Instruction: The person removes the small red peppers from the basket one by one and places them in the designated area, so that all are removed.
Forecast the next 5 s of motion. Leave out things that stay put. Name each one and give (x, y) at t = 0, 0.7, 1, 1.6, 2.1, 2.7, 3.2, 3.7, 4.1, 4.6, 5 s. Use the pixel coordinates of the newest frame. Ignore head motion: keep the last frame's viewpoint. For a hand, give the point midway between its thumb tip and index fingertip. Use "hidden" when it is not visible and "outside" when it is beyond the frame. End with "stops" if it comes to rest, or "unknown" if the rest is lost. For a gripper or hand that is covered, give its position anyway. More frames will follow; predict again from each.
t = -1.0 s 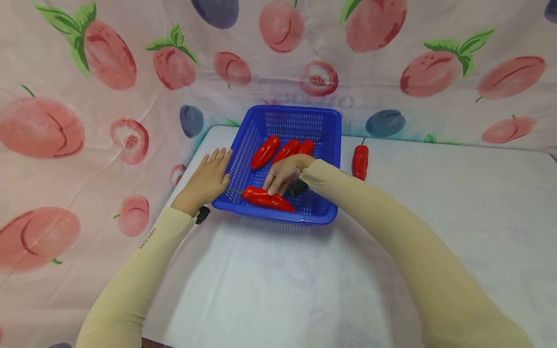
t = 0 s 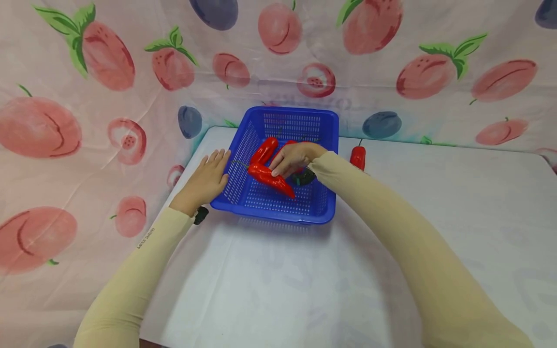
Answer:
red pepper: (272, 180) (273, 159) (276, 151) (290, 135) (305, 119) (330, 110) (357, 109) (376, 116) (381, 131) (385, 145) (386, 150)
right hand: (273, 174) (276, 153) (281, 146) (297, 131) (309, 116) (336, 106) (362, 104) (380, 111) (386, 126) (389, 140) (392, 145)

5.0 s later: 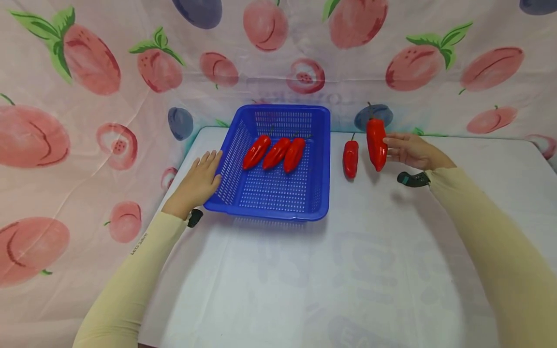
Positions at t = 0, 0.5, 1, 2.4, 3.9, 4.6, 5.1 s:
red pepper: (377, 144) (376, 150) (376, 154) (374, 159) stops
right hand: (383, 139) (382, 145) (380, 150) (379, 161) (389, 159) (393, 158) (390, 153)

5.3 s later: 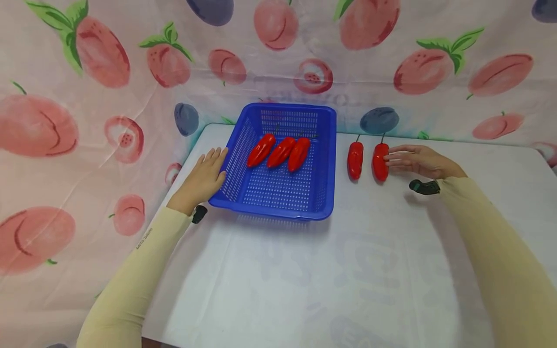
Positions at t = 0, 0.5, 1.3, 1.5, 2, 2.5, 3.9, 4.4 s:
right hand: (391, 155) (388, 147) (358, 112) (346, 110) (317, 114) (303, 123) (277, 137) (271, 139)

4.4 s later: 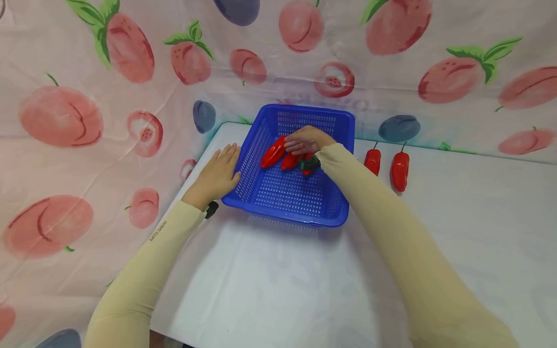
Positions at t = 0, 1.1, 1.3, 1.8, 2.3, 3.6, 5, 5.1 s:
right hand: (288, 141) (281, 146) (282, 147) (279, 151) (278, 151) (271, 152) (270, 147) (270, 147)

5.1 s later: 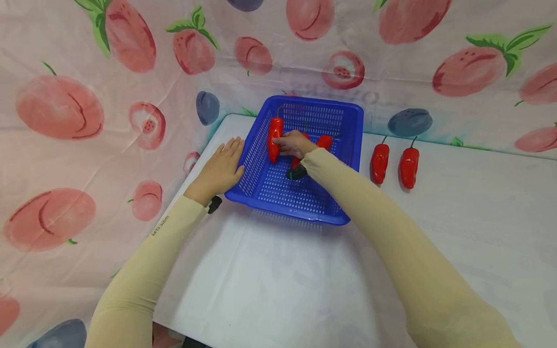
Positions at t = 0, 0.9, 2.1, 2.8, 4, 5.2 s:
red pepper: (275, 139) (272, 130) (285, 107) (313, 113) (388, 136) (443, 143)
right hand: (275, 140) (274, 133) (290, 109) (318, 116) (390, 134) (444, 142)

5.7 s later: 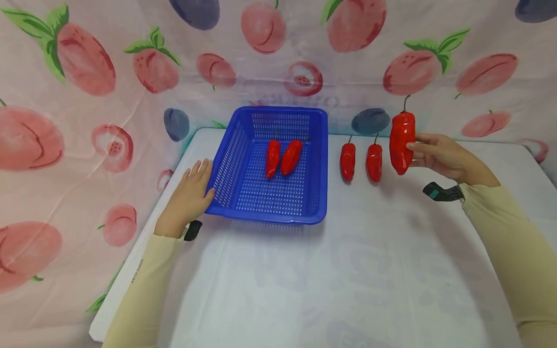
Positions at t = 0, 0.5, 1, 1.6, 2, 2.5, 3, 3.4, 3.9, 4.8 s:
red pepper: (402, 142) (406, 144) (403, 145) (401, 149) (401, 150) (400, 155) (397, 157) (396, 160) stops
left hand: (214, 175) (219, 174) (222, 175) (226, 176) (232, 179) (233, 180) unknown
right hand: (404, 142) (409, 143) (406, 145) (404, 148) (403, 149) (402, 154) (399, 156) (397, 159) (397, 161) (401, 162)

